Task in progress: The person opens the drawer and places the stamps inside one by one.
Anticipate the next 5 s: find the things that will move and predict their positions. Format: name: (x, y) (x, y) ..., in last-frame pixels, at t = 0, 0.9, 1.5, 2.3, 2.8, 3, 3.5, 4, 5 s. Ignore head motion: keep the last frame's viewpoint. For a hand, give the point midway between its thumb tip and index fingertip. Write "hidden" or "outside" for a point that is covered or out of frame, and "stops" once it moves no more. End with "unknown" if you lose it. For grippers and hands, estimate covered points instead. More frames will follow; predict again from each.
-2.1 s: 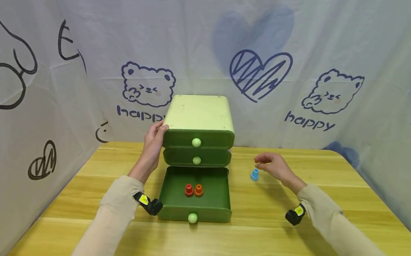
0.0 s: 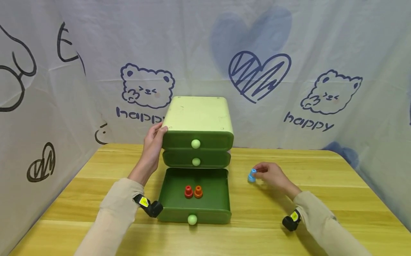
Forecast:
small blue stamp: (252, 176) (241, 177) (233, 181) (220, 187) (213, 190) (211, 190) (207, 190) stops
right hand: (249, 170) (238, 171) (229, 176) (217, 182) (211, 185) (209, 186) stops

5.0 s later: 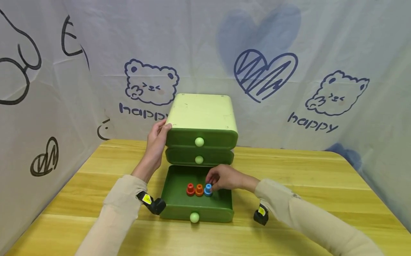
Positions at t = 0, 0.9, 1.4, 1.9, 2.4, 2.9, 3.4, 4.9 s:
small blue stamp: (208, 190) (209, 190) (209, 190) (209, 190) (209, 186) (209, 177) (209, 174) hidden
green plastic drawer with round knob: (197, 195) (197, 195) (197, 195) (197, 195) (198, 190) (197, 184) (198, 181) (198, 172)
right hand: (208, 184) (202, 206) (198, 219) (193, 222) (194, 215) (194, 201) (192, 195) (196, 177)

